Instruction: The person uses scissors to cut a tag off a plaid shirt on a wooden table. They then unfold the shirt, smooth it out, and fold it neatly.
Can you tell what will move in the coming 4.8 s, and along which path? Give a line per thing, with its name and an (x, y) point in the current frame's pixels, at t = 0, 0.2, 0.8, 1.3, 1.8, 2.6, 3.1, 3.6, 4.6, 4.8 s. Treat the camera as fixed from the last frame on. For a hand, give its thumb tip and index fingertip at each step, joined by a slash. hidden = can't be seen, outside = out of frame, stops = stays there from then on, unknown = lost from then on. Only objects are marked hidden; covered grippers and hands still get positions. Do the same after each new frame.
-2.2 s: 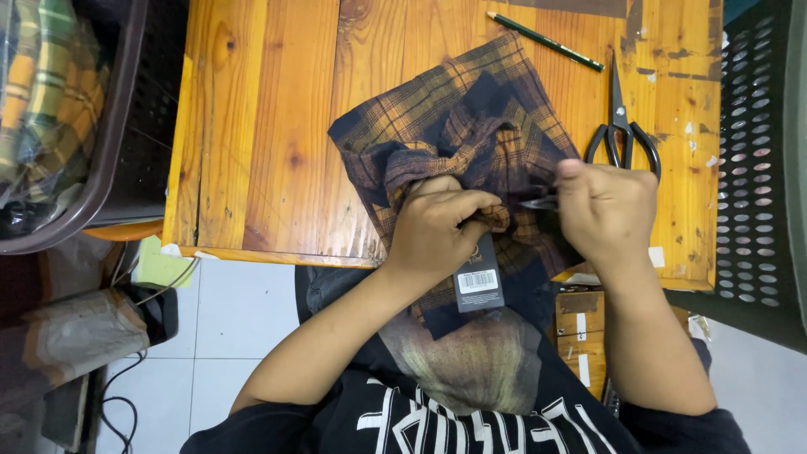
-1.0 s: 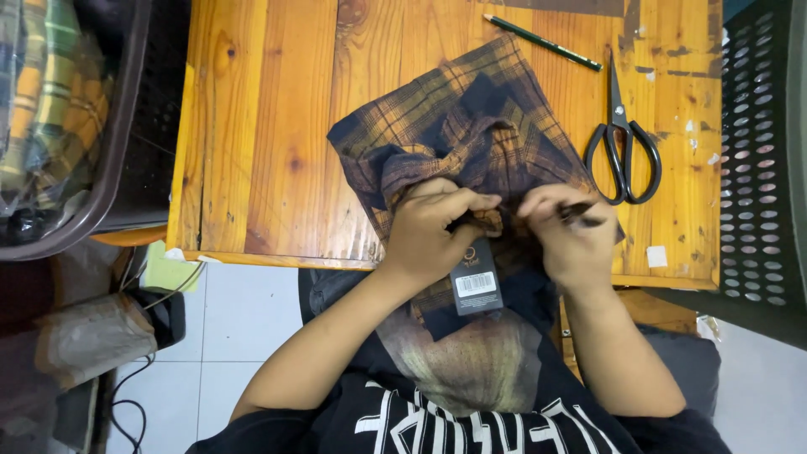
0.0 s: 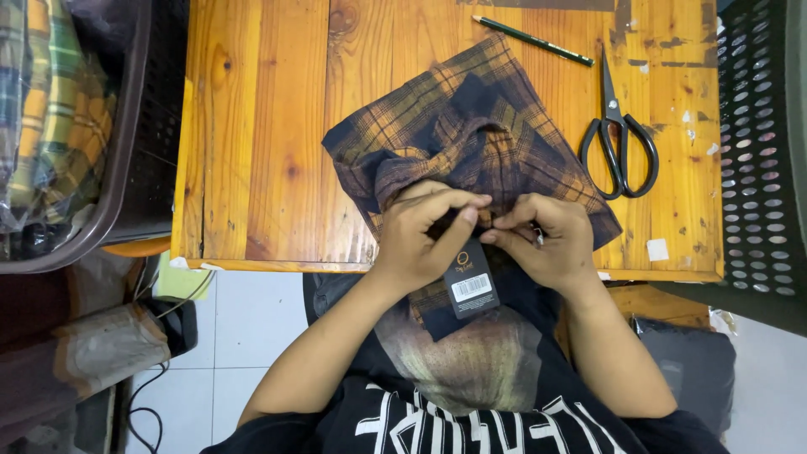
orange and navy plaid shirt: (467, 166) (469, 166) (474, 169) (468, 161) (479, 164) (478, 166) (478, 167) (477, 170) (486, 182) (487, 185)
small black thread snips: (538, 235) (562, 232) (575, 263) (532, 205) (496, 305) (553, 160) (555, 183) (554, 182) (580, 234) (571, 208)
left hand: (474, 209)/(483, 202) (476, 247)/(486, 225) (473, 224)/(475, 219) (459, 234)/(463, 226) (452, 228)/(467, 214) (480, 215)/(475, 187) (471, 219)/(461, 187) (445, 224)/(453, 196) (400, 189)/(422, 194) (401, 184)/(423, 189)
right hand: (483, 229)/(496, 225) (522, 221)/(530, 242) (518, 205)/(549, 247) (478, 158)/(530, 193) (460, 236)/(500, 266) (492, 163)/(533, 188) (490, 174)/(532, 198) (494, 174)/(532, 199) (517, 216)/(563, 236) (519, 167)/(532, 201)

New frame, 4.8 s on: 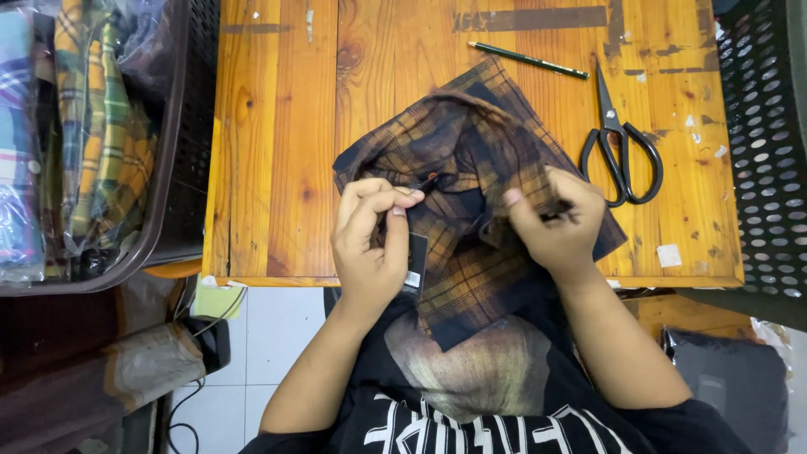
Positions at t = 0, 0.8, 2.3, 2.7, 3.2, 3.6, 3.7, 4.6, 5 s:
orange and navy plaid shirt: (474, 199) (485, 199) (476, 210) (472, 204) (467, 203) (459, 206) (458, 208) (448, 192) (451, 182)
small black thread snips: (559, 217) (603, 199) (589, 197) (592, 200) (588, 187) (544, 194) (546, 194) (557, 193) (577, 196)
left hand: (393, 201)/(413, 205) (469, 213)/(474, 205) (401, 249)/(376, 218) (409, 184)/(411, 168) (440, 106)/(400, 51) (345, 76)/(376, 73) (344, 92)/(366, 80) (349, 157)/(328, 144) (428, 241)/(382, 177)
right hand: (506, 181)/(521, 212) (534, 183)/(577, 212) (523, 182)/(565, 210) (601, 203)/(562, 206) (535, 175)/(557, 197) (498, 184)/(535, 208) (498, 183)/(536, 209) (535, 183)/(566, 180) (551, 180)/(566, 195)

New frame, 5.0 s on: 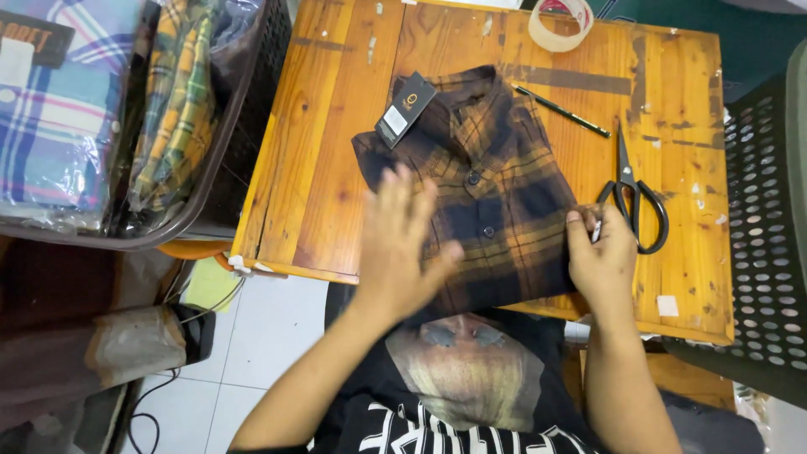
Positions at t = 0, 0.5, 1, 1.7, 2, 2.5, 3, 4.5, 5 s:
orange and navy plaid shirt: (479, 202) (471, 234) (470, 245) (470, 247) (469, 237) (470, 245) (471, 242) (471, 260) (474, 258)
small black thread snips: (596, 230) (582, 284) (672, 210) (672, 234) stops
left hand: (460, 245)/(429, 181) (437, 299)/(407, 259) (472, 163)/(472, 150) (451, 174)/(479, 141) (454, 186)/(479, 154) (486, 119)/(482, 91) (469, 90)/(472, 83) (410, 146)/(414, 146) (408, 178)/(407, 112)
right hand: (572, 215)/(584, 230) (550, 281)/(572, 289) (675, 225)/(694, 239) (486, 211)/(483, 127) (584, 26)/(570, 27) (518, 127)/(505, 119) (527, 140)/(518, 107) (507, 150)/(507, 140) (495, 127)/(509, 106)

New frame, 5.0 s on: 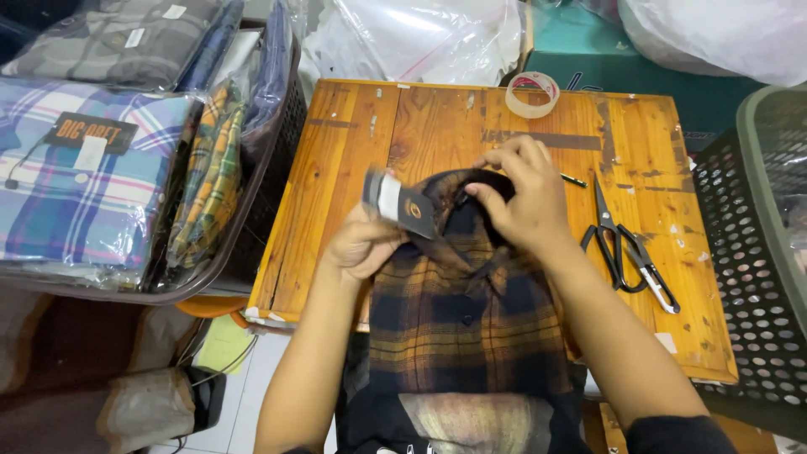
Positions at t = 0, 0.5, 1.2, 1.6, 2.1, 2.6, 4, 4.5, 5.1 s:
orange and navy plaid shirt: (464, 296) (446, 290) (460, 294) stops
small black thread snips: (649, 271) (649, 271) (649, 271) (649, 271) (649, 271) (649, 271) (649, 271) (624, 181) (621, 163)
large black-handled scissors: (608, 231) (608, 231) (608, 231) (608, 231) (608, 231) (608, 231) (608, 231) (605, 164) (602, 140)
dark green pencil: (565, 178) (565, 178) (565, 178) (565, 178) (565, 178) (565, 178) (565, 178) (565, 178) (519, 161)
left hand: (403, 229)/(399, 175) (400, 195)/(381, 172) (425, 195)/(413, 203) (434, 190)/(424, 164) (420, 205)/(413, 188) (438, 193)/(438, 187) (442, 232)/(434, 197) (430, 278)/(427, 233) (427, 280)/(424, 236)
right hand: (469, 183)/(479, 166) (441, 257)/(444, 244) (505, 204)/(484, 216) (475, 195)/(484, 164) (482, 201)/(507, 187) (468, 190)/(465, 182) (598, 282)/(645, 239) (594, 208)/(608, 182) (549, 177)/(553, 176)

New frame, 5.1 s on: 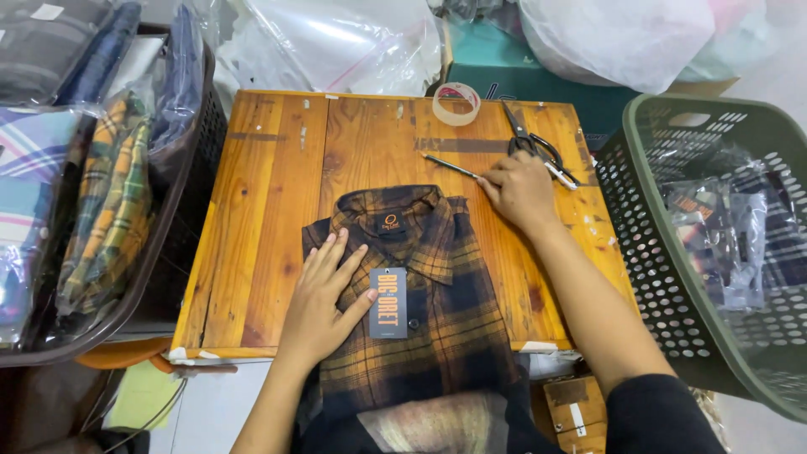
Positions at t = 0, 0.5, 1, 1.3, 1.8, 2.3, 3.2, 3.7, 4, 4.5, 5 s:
orange and navy plaid shirt: (410, 300) (410, 300) (410, 300) (410, 300) (410, 300) (405, 293) (378, 197) (386, 219) (385, 220) (369, 260) (438, 277)
dark green pencil: (454, 168) (551, 138) (546, 145) (542, 141) hidden hidden hidden hidden hidden hidden hidden
roll of clear tape: (456, 103) (456, 103) (456, 103) (456, 103) (466, 120) (548, 154) (560, 149) stops
left hand: (376, 294)/(368, 249) (377, 292)/(370, 249) (378, 290)/(371, 248) (377, 290)/(370, 246) (330, 273)/(287, 233) (331, 244)/(316, 239) (266, 216)/(269, 210) (327, 279)/(295, 280) (326, 273)/(303, 254) (253, 257)/(246, 241) (245, 219)/(248, 201)
right hand: (481, 182)/(484, 180) (565, 158)/(569, 157) (544, 162)/(550, 157) (545, 150)/(559, 147) (481, 139)/(470, 132) (514, 180)/(530, 158) (438, 312)/(429, 272) (355, 288)/(355, 245) (339, 303)/(355, 246) (436, 252)/(426, 212) (612, 269)/(614, 250)

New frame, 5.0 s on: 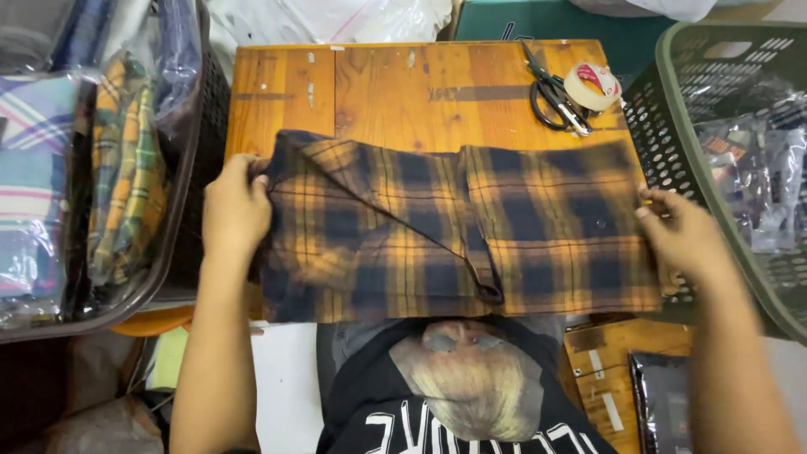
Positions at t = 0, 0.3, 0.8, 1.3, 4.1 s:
left hand: (260, 182)/(261, 162) (375, 238)/(364, 192) (421, 292)/(412, 235) (412, 293)/(407, 235) (379, 295)/(371, 269)
right hand: (642, 213)/(644, 194) (493, 285)/(507, 219) (604, 233)/(593, 212) outside (646, 412)/(628, 410)

